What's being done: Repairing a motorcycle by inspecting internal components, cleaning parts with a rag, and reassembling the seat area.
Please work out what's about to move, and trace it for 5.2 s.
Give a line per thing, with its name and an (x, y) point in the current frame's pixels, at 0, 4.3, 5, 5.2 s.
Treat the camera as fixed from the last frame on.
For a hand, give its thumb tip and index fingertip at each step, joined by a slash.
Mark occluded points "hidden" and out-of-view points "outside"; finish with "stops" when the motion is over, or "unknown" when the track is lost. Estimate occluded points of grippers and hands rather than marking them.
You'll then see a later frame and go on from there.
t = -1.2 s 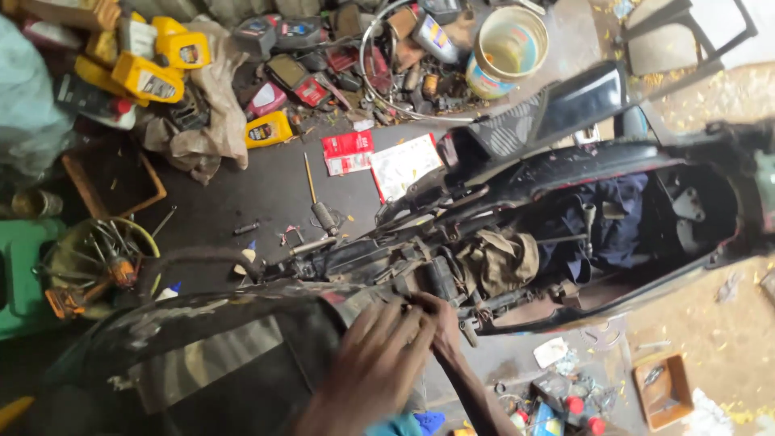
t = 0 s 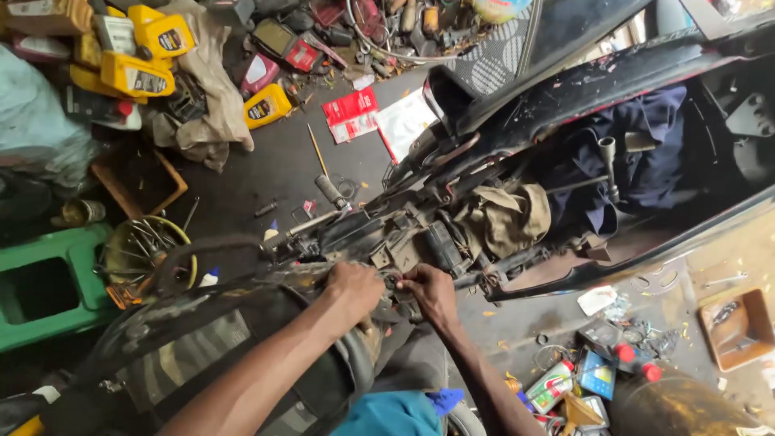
left hand: (366, 321)/(366, 299) outside/(294, 431) (411, 298)/(403, 275) (414, 300)/(405, 278)
right hand: (399, 287)/(405, 284) (362, 319)/(360, 300) (563, 226)/(559, 210) (680, 156)/(686, 132)

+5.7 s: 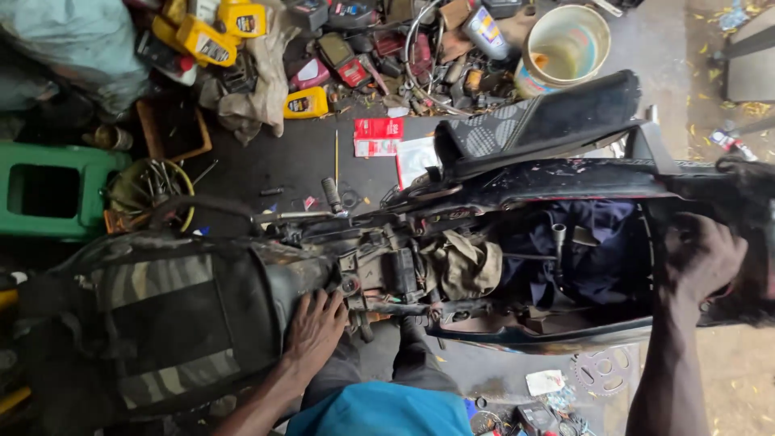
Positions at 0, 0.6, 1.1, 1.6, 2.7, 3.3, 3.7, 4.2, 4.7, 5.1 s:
left hand: (339, 322)/(339, 305) (343, 288)/(356, 265) (336, 285)/(341, 286) (342, 291)/(352, 289) (338, 303)/(350, 294) (336, 286)/(344, 290) (329, 286)/(340, 261) (164, 319)/(149, 299) (157, 332)/(141, 313) (144, 335)/(126, 315)
right hand: (671, 234)/(669, 227) (519, 280)/(520, 272) (377, 344)/(379, 332) (346, 321)/(352, 311) (343, 313)/(351, 309) (344, 305)/(354, 304) (338, 306)/(348, 296) (338, 312)/(326, 292) (348, 307)/(337, 291) (334, 310)/(311, 297)

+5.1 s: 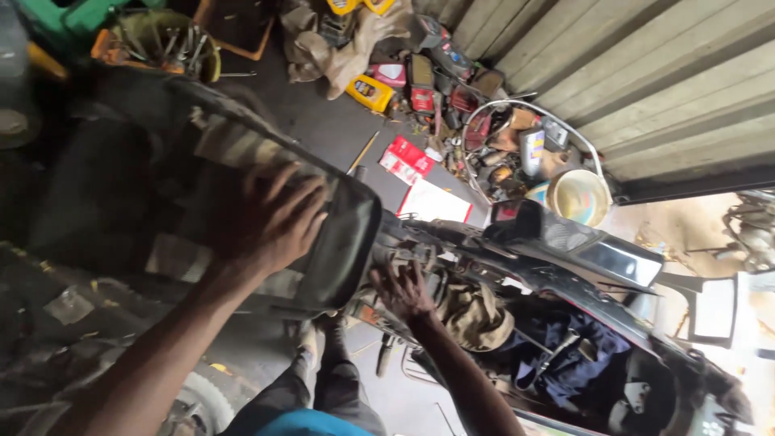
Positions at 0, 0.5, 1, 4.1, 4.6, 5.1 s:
left hand: (322, 217)/(323, 190) (323, 213)/(320, 187) (325, 211)/(323, 185) (343, 265)/(345, 249) (346, 266)/(346, 249) (335, 271)/(329, 263)
right hand: (382, 291)/(373, 269) (387, 294)/(385, 257) (385, 288)/(380, 260) unknown

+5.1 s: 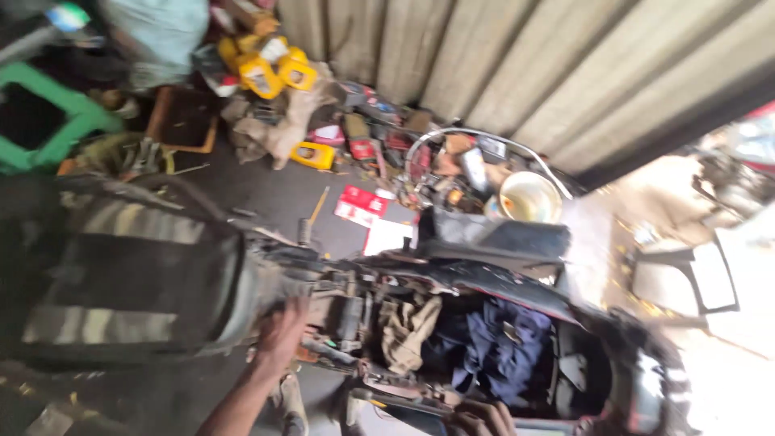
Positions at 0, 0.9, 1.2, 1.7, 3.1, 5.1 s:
T-handle socket wrench: hidden (423, 406) (420, 409) (419, 404) (419, 401) outside
left hand: (305, 313)/(300, 307) (299, 308)/(300, 296) (302, 309)/(303, 292) (301, 309)/(300, 293) (302, 312)/(300, 286) (349, 258)/(341, 254)

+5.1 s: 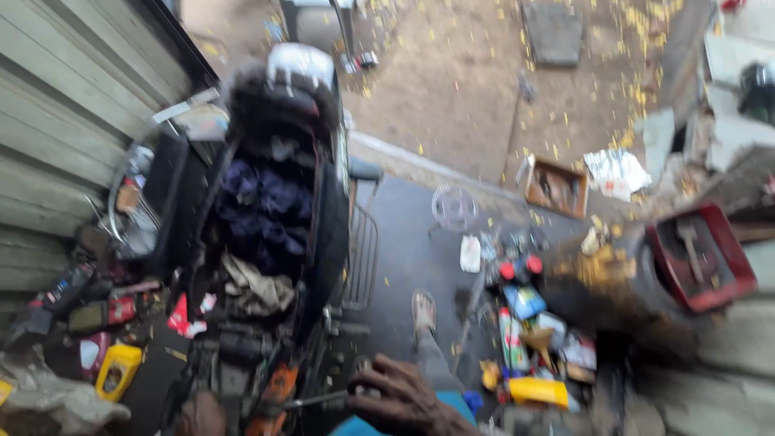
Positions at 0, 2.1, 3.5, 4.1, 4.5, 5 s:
T-handle socket wrench: (337, 396) (270, 408) (263, 403) (262, 401) (259, 406) (252, 427)
left hand: (208, 407)/(203, 417) outside outside outside outside outside
right hand: (358, 398)/(348, 398) (280, 389)/(278, 388) (274, 384)/(265, 388) (271, 380)/(262, 383) (268, 382)/(259, 386) (257, 403)/(248, 407)

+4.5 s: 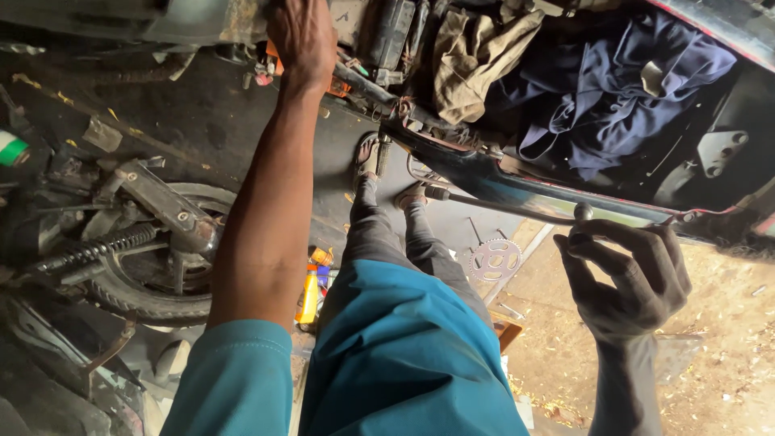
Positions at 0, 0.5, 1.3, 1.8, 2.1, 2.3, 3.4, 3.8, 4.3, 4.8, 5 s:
T-handle socket wrench: (528, 213) (513, 213) (368, 169) (391, 162) (376, 151) (380, 159) (521, 146) (510, 142) (518, 122) (510, 132) (503, 138)
left hand: (313, 17)/outside (316, 19)/outside (414, 237)/(413, 230) (436, 227)/(406, 210) (428, 263)/(398, 235) (403, 273)/(396, 259) (385, 284)/(369, 283) (398, 304)/(381, 293) (379, 291)/(367, 288) (341, 306)/(337, 306) (342, 305)/(338, 305)
right hand: (561, 235)/(578, 240) (549, 228)/(568, 239) (387, 140)/(386, 103) (387, 163)/(375, 103) (365, 168)/(360, 168) (381, 167)/(374, 175) (513, 159)/(511, 166) (503, 155)/(504, 164) (506, 143)/(513, 129) (498, 151)/(505, 139) (493, 159)/(501, 137)

